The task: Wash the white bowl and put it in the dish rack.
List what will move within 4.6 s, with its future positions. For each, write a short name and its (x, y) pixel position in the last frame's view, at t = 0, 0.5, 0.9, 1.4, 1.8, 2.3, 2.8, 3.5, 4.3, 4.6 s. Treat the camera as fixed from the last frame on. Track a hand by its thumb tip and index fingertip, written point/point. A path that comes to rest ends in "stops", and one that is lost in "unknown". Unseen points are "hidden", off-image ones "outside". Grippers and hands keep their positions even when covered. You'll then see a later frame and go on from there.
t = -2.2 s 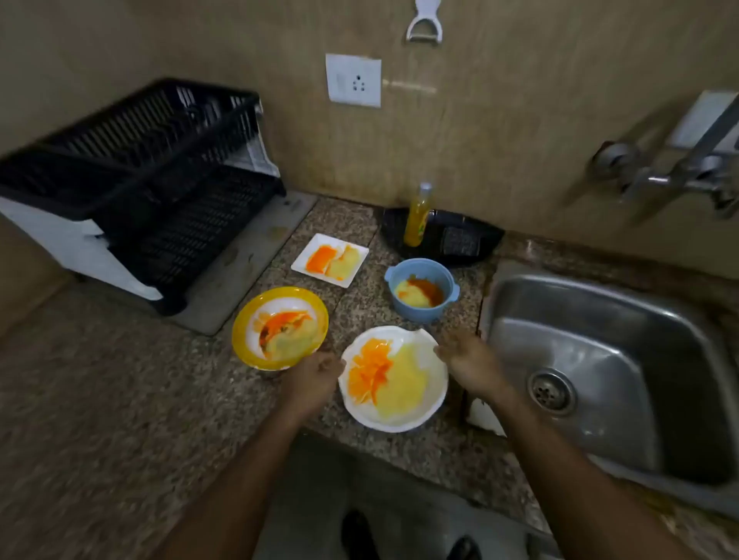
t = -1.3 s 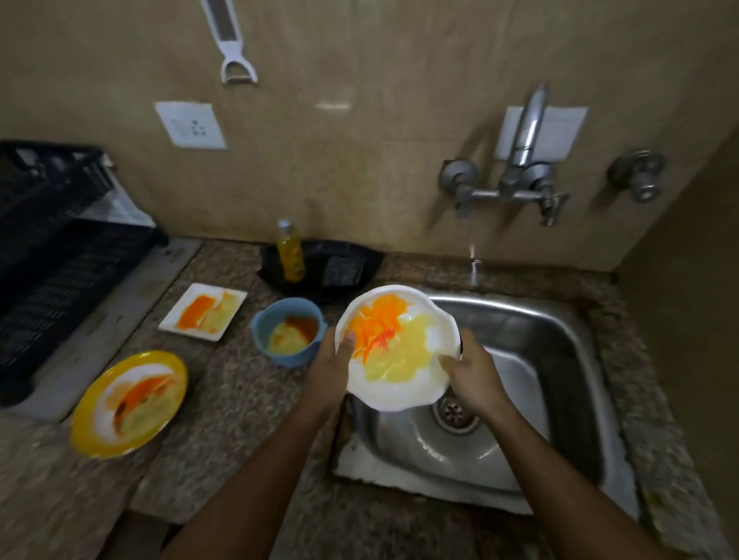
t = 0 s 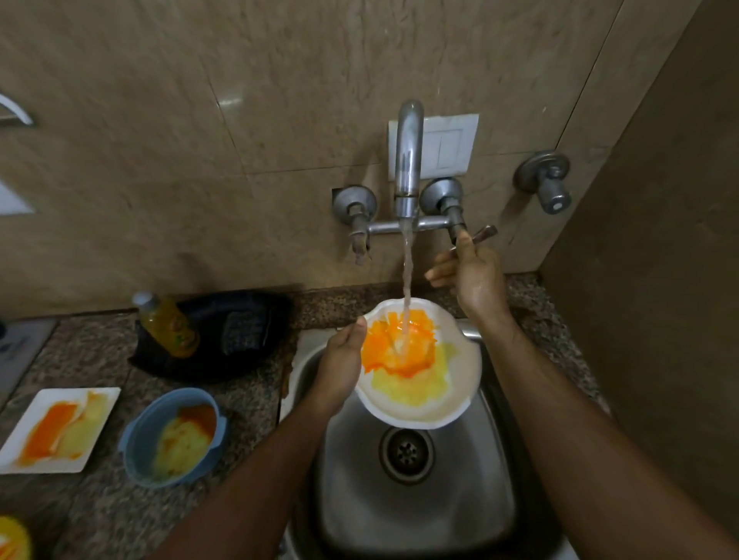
white scalloped bowl: (417, 364) (432, 386) (423, 388) (399, 387) (403, 378) (394, 376) (416, 382) (430, 380) (427, 368) (426, 355)
left hand: (362, 318)/(380, 334) (385, 334)/(397, 340) (382, 334)/(391, 344) (381, 318)/(382, 344) (372, 338)/(377, 334) (385, 321)/(380, 315) (376, 334)/(386, 345) (390, 336)/(402, 345) (388, 323)/(400, 334) (386, 314)/(397, 316)
right hand: (464, 232)/(436, 263) (406, 366)/(406, 350) (399, 390)/(390, 373) (432, 369)/(440, 348) (433, 378)/(435, 367) (429, 388)/(426, 364) (380, 385)/(384, 341) (400, 381)/(397, 339) (379, 378)/(379, 337) (368, 402)/(371, 348)

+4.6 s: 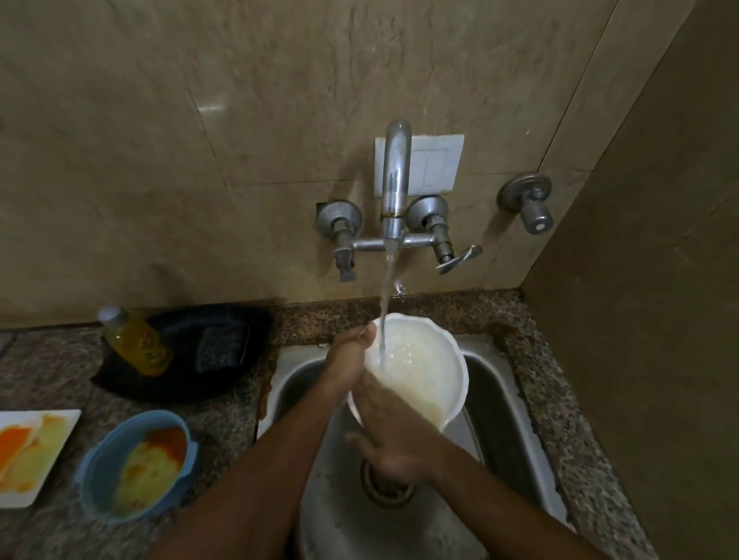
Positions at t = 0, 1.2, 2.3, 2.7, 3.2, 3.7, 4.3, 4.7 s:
white scalloped bowl: (410, 374) (399, 356) (391, 371) (399, 358) (389, 353) (382, 354) (369, 373) (365, 374)
left hand: (370, 331)/(381, 334) (362, 312)/(370, 314) (358, 345)/(361, 342) (367, 344)/(368, 336) (355, 345)/(360, 335) (352, 341)/(354, 341) (336, 350)/(342, 352) (337, 344)/(338, 345)
right hand: (350, 425)/(354, 368) (379, 463)/(364, 375) (371, 446)/(355, 388) (363, 446)/(354, 369) (366, 448)/(348, 370) (380, 447)/(356, 381) (376, 453)/(361, 391) (381, 460)/(361, 401)

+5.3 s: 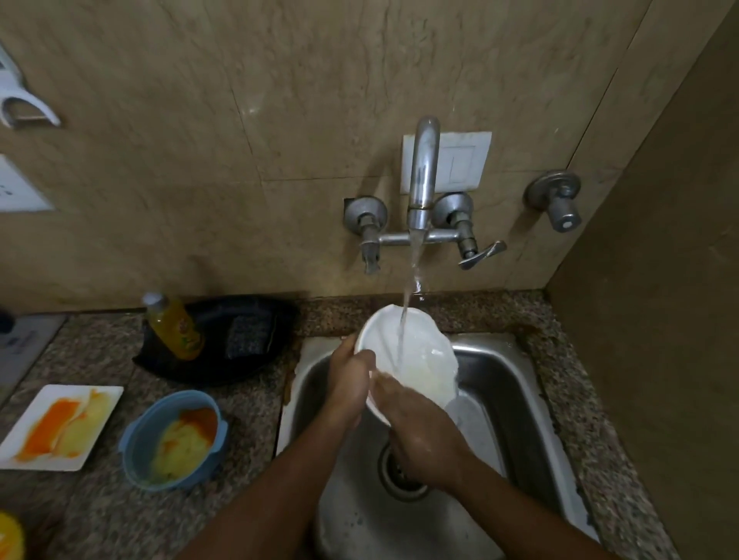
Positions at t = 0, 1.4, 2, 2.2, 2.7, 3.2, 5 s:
white scalloped bowl: (408, 364) (406, 385) (419, 379) (425, 359) (424, 359) (414, 395) (387, 406)
left hand: (373, 358)/(373, 334) (369, 368)/(376, 362) (381, 368)/(394, 368) (391, 363)/(398, 358) (389, 357)/(398, 329) (399, 363)/(401, 354) (369, 327)/(384, 357)
right hand: (390, 426)/(375, 379) (385, 393)/(402, 353) (377, 404)/(373, 362) (383, 414)/(375, 364) (422, 441)/(396, 386) (440, 395)/(437, 383) (388, 334)/(379, 343)

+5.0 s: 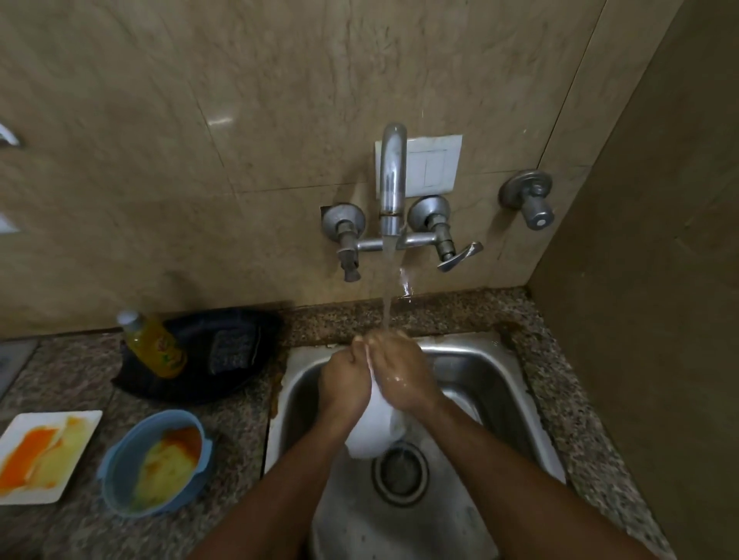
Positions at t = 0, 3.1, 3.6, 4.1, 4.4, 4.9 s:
white scalloped bowl: (375, 413) (374, 394) (353, 370) (355, 370) (367, 353) (403, 341)
left hand: (353, 334)/(370, 363) (319, 350)/(339, 356) (318, 351)/(338, 354) (319, 354)/(331, 353) (330, 346)/(345, 341) (348, 327)/(370, 327)
right hand: (372, 340)/(365, 349) (395, 330)/(386, 340) (394, 349)/(381, 337) (402, 368)/(382, 342) (411, 338)/(396, 323) (452, 341)/(437, 327)

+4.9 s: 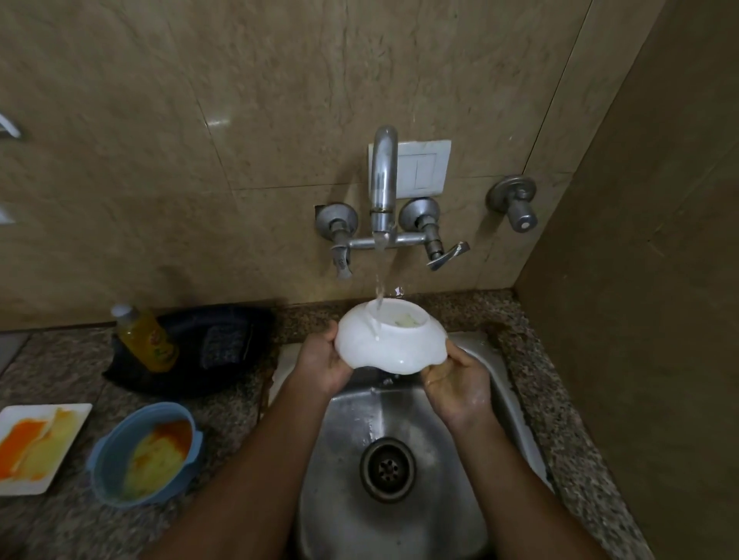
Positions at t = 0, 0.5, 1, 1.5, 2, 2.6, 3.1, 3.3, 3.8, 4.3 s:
white scalloped bowl: (391, 337) (400, 347) (374, 361) (371, 365) (397, 367) (394, 383) (370, 394) (360, 383) (414, 369) (378, 353)
left hand: (339, 324)/(360, 323) (357, 324)/(370, 325) (320, 340)/(341, 342) (315, 346)/(334, 347) (361, 323)/(369, 341) (354, 352)/(364, 359) (338, 331)/(341, 361) (327, 325)/(334, 356) (381, 342)/(379, 357) (339, 334)/(333, 333)
right hand: (438, 337)/(425, 324) (455, 363)/(438, 347) (426, 355)/(405, 347) (426, 361)/(406, 355) (435, 349)/(400, 359) (436, 383)/(417, 363) (410, 390)/(397, 388) (404, 378)/(391, 368) (456, 351)/(448, 344) (418, 342)/(416, 325)

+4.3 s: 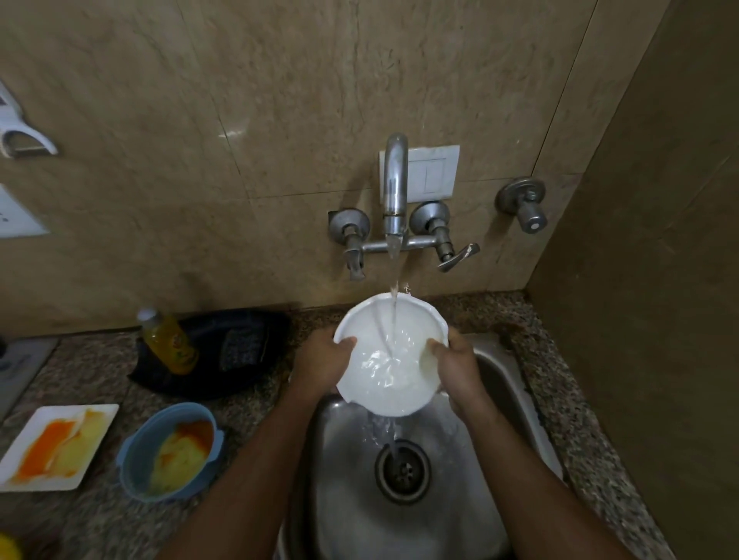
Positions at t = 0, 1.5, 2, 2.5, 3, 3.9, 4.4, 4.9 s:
white scalloped bowl: (391, 353) (375, 381) (382, 375) (389, 365) (382, 378) (370, 387) (369, 388) (360, 393)
left hand: (354, 335)/(348, 334) (322, 366)/(333, 339) (324, 365)/(328, 358) (319, 374)/(326, 348) (321, 376)/(327, 349) (312, 378)/(312, 366) (314, 374)/(312, 367) (301, 389)/(302, 380)
right hand: (431, 342)/(428, 326) (407, 393)/(400, 349) (441, 368)/(432, 348) (452, 383)/(440, 351) (438, 380)/(432, 360) (419, 375)/(417, 355) (420, 370)/(419, 357) (412, 384)/(410, 367)

